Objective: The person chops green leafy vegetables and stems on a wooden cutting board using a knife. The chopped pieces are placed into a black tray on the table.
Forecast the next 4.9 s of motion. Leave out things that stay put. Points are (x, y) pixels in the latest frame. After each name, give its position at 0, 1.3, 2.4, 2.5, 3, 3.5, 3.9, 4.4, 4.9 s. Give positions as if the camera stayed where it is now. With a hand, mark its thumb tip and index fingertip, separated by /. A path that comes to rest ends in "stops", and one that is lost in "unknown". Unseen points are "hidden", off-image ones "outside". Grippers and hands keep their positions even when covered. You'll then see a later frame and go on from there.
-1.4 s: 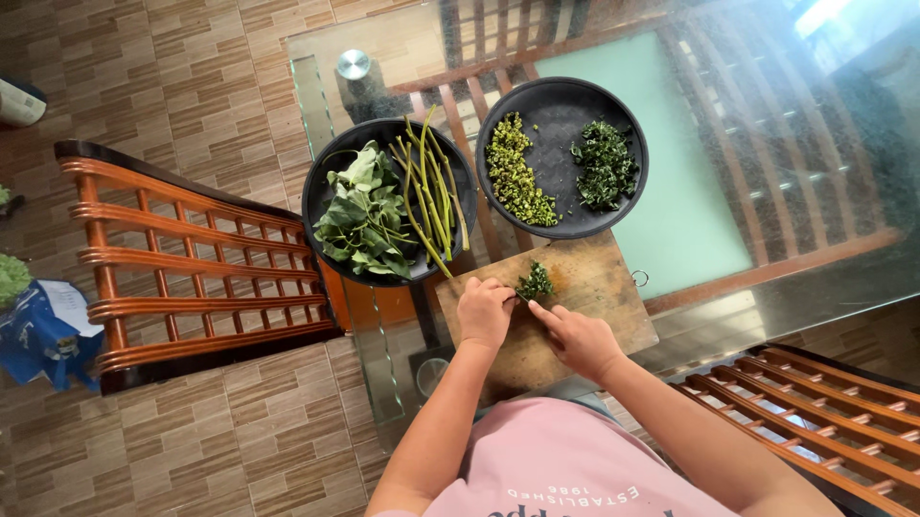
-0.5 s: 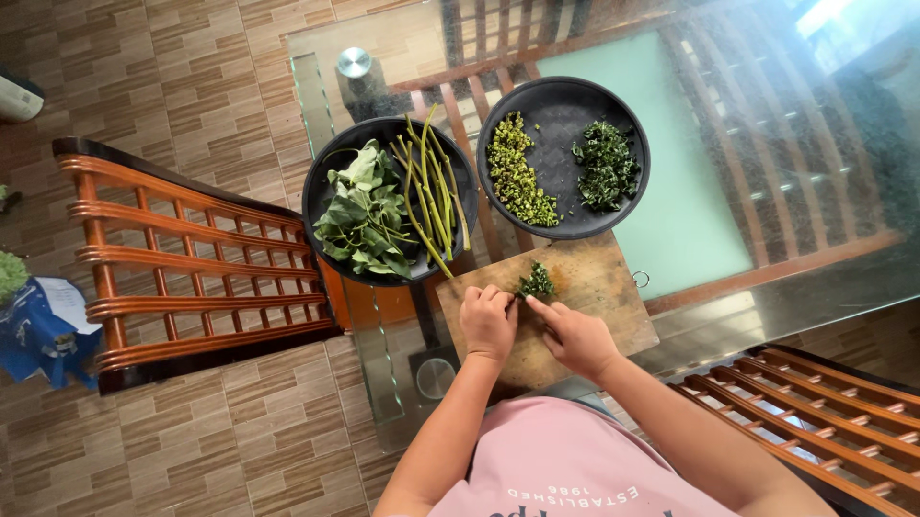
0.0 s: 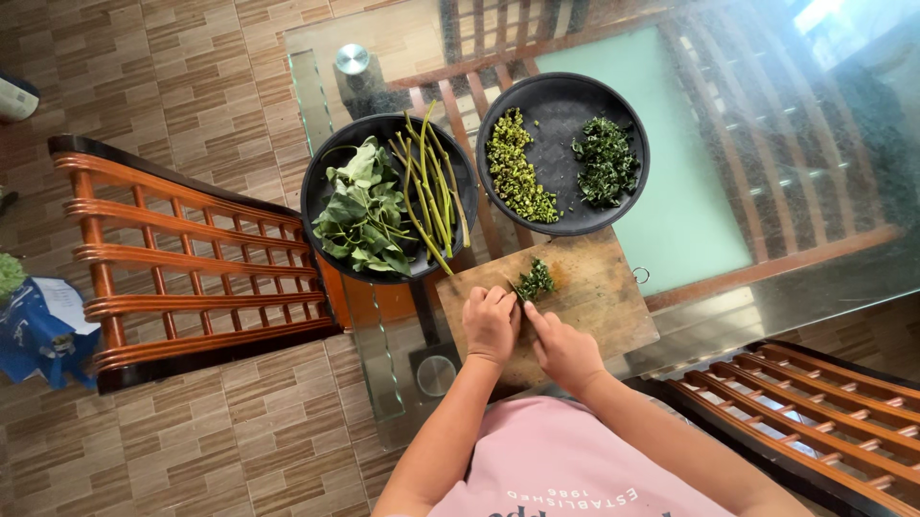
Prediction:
small kitchen knife: (522, 302) (525, 304) (529, 308) (527, 307) (537, 303) (577, 276) (552, 291) (571, 286) (537, 302)
left hand: (517, 305)/(517, 296) (511, 301)/(512, 297) (513, 299)/(510, 297) (513, 299)/(511, 297) (512, 291)/(505, 286) (527, 298)/(504, 277) (542, 306)/(518, 274) (541, 308)/(530, 275) (531, 301)/(519, 281)
right hand: (536, 340)/(527, 304) (541, 343)/(528, 305) (544, 345)/(534, 309) (542, 345)/(532, 308) (565, 339)/(539, 307) (596, 307)/(581, 276) (586, 314)/(557, 287) (590, 319)/(578, 286) (555, 328)/(541, 297)

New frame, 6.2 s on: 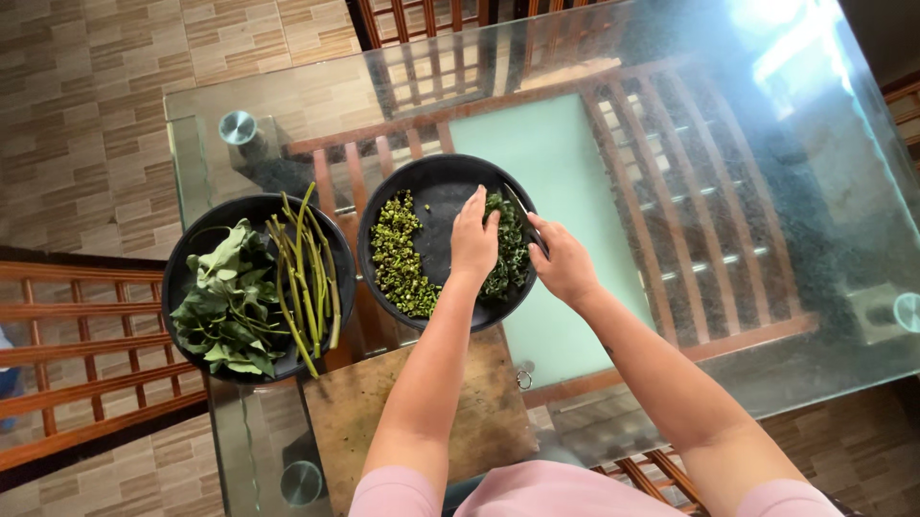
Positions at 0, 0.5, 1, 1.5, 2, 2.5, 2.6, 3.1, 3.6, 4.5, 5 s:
small kitchen knife: (528, 218) (522, 229) (521, 243) (472, 314) (406, 359) (398, 377) (398, 376) (418, 384) (408, 393) (447, 400) (459, 376)
long green stem: (283, 303) (283, 303) (283, 303) (283, 303) (288, 306) (235, 329) (226, 329) (284, 446) (317, 428) (325, 425) (335, 416)
left hand: (496, 212)/(483, 186) (503, 246)/(489, 210) (504, 263)/(501, 251) (383, 326)/(380, 317) (320, 366)/(324, 351) (293, 373)/(292, 370) (295, 387)/(290, 388) (365, 402)/(370, 389) (392, 385)/(398, 376) (417, 398)/(412, 395) (438, 358)/(436, 353)
right hand: (531, 247)/(530, 214) (531, 260)/(528, 228) (527, 272)/(530, 241) (465, 335)/(476, 299) (408, 393)/(411, 354) (400, 414)/(407, 374) (400, 413)/(408, 374) (419, 417)/(427, 381) (419, 431)/(414, 392) (459, 431)/(451, 399) (468, 403)/(467, 370)

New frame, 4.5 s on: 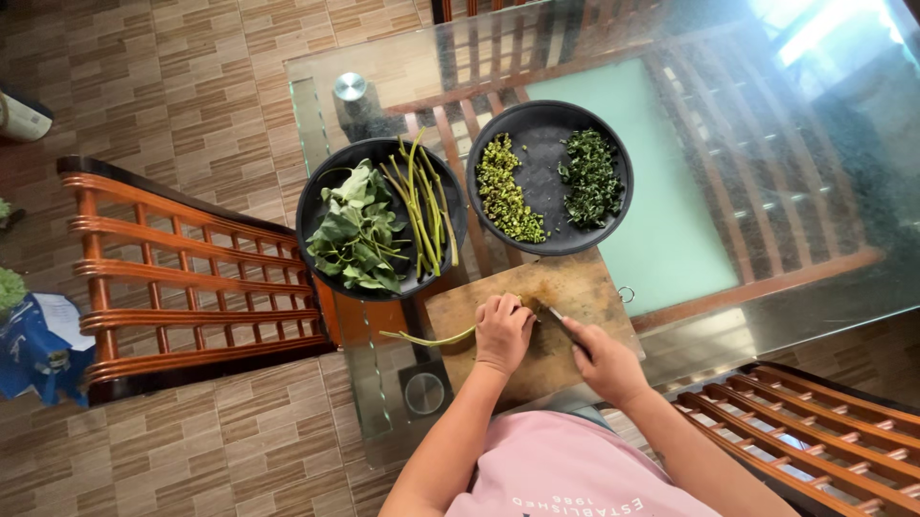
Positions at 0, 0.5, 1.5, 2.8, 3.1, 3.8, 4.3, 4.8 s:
small kitchen knife: (562, 322) (573, 299) (615, 223) (535, 305) (523, 310) (517, 302) (528, 318) (515, 307)
left hand: (534, 320)/(530, 316) (554, 280)/(552, 276) (573, 189)/(577, 176) (515, 313)/(513, 301) stops
right hand: (576, 349)/(566, 320) (585, 322)/(580, 294) (623, 248)/(618, 222) (546, 332)/(541, 300) (535, 342)/(529, 309) (527, 333)/(522, 301) (539, 354)/(531, 319) (532, 345)/(521, 309)

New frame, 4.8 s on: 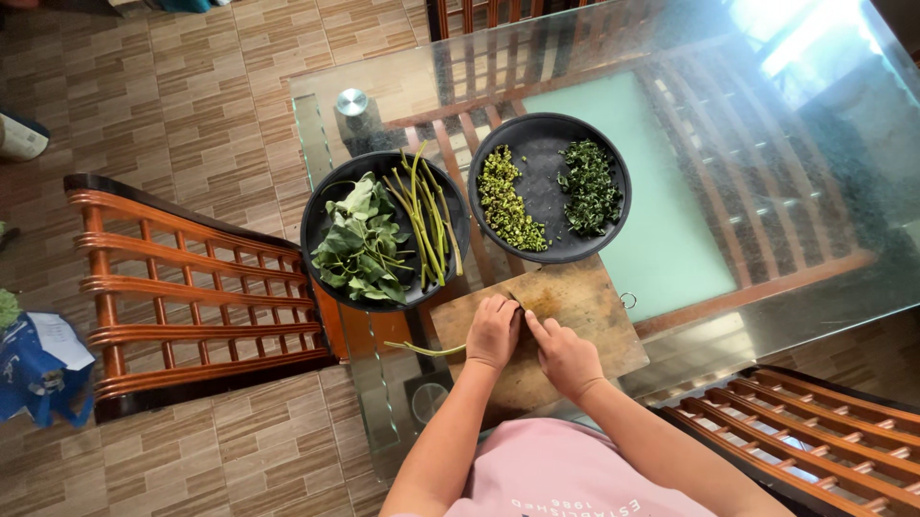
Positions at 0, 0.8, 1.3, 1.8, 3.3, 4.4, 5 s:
small kitchen knife: (523, 310) (521, 301) (536, 318) (518, 300) (529, 316) (531, 302) (546, 310)
long green stem: (453, 350) (453, 348) (455, 347) (454, 346) (453, 349) (479, 362) (481, 363)
right hand: (541, 348)/(529, 312) (534, 335)/(527, 302) (548, 351)/(541, 320) (532, 333)/(524, 300) (543, 354)/(532, 319) (555, 335)/(535, 303) (573, 344)/(551, 313)

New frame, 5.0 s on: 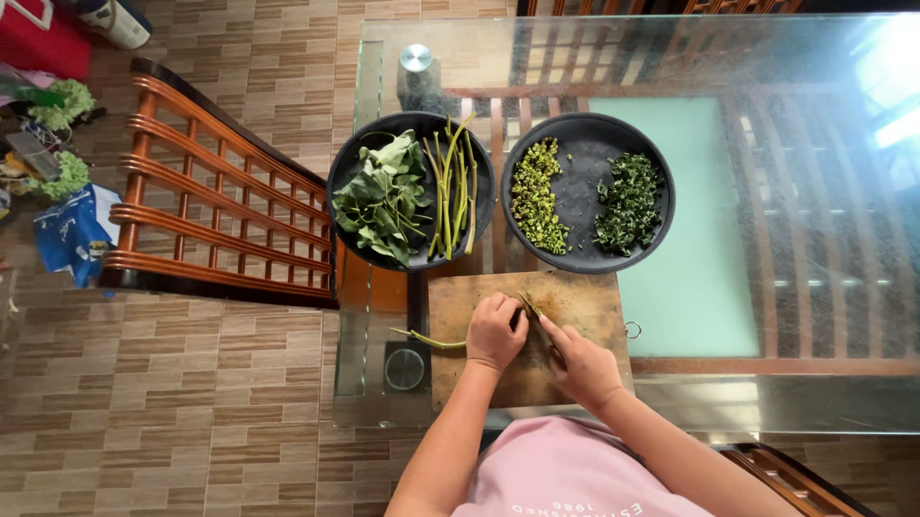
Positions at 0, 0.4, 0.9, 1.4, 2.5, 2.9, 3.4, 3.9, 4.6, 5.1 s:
small kitchen knife: (536, 314) (525, 306) (537, 323) (520, 307) (520, 310) (525, 318) (522, 313) (527, 321) (517, 311) (529, 322)
right hand: (553, 355)/(540, 319) (544, 345)/(529, 308) (557, 372)/(543, 327) (539, 347)/(526, 311) (540, 351)/(524, 312) (543, 358)/(528, 320) (540, 353)/(527, 317) (546, 363)/(531, 325) (534, 352)/(521, 314) (549, 367)/(533, 327)

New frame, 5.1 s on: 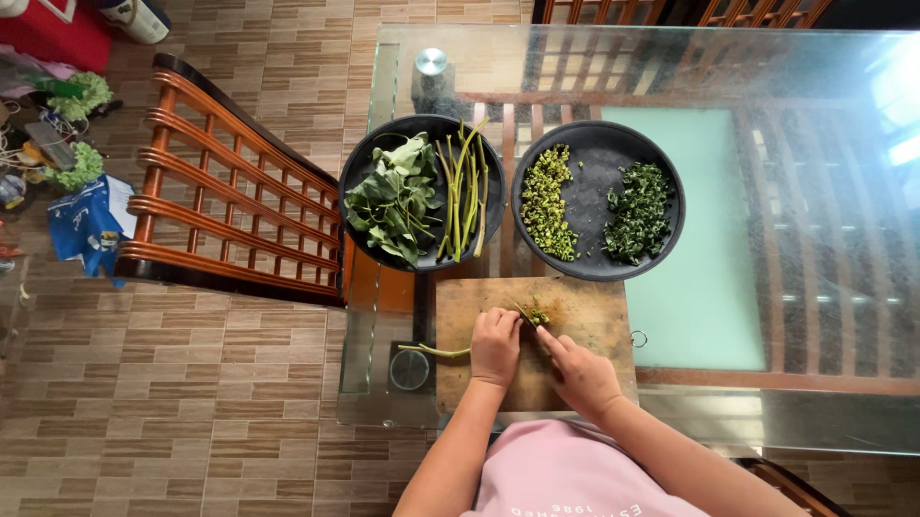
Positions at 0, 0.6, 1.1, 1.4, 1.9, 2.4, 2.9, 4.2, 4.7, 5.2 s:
small kitchen knife: (535, 323) (515, 308) (533, 321) (523, 315) (528, 322) (540, 319) (527, 310) (536, 327) (527, 317) (532, 328)
right hand: (553, 368)/(539, 328) (533, 349)/(522, 311) (553, 366)/(538, 327) (543, 359)/(529, 320) (547, 361)/(533, 325) (557, 360)/(546, 323) (545, 350)/(533, 313) (553, 366)/(541, 330) (547, 360)/(530, 321) (552, 369)/(538, 332)

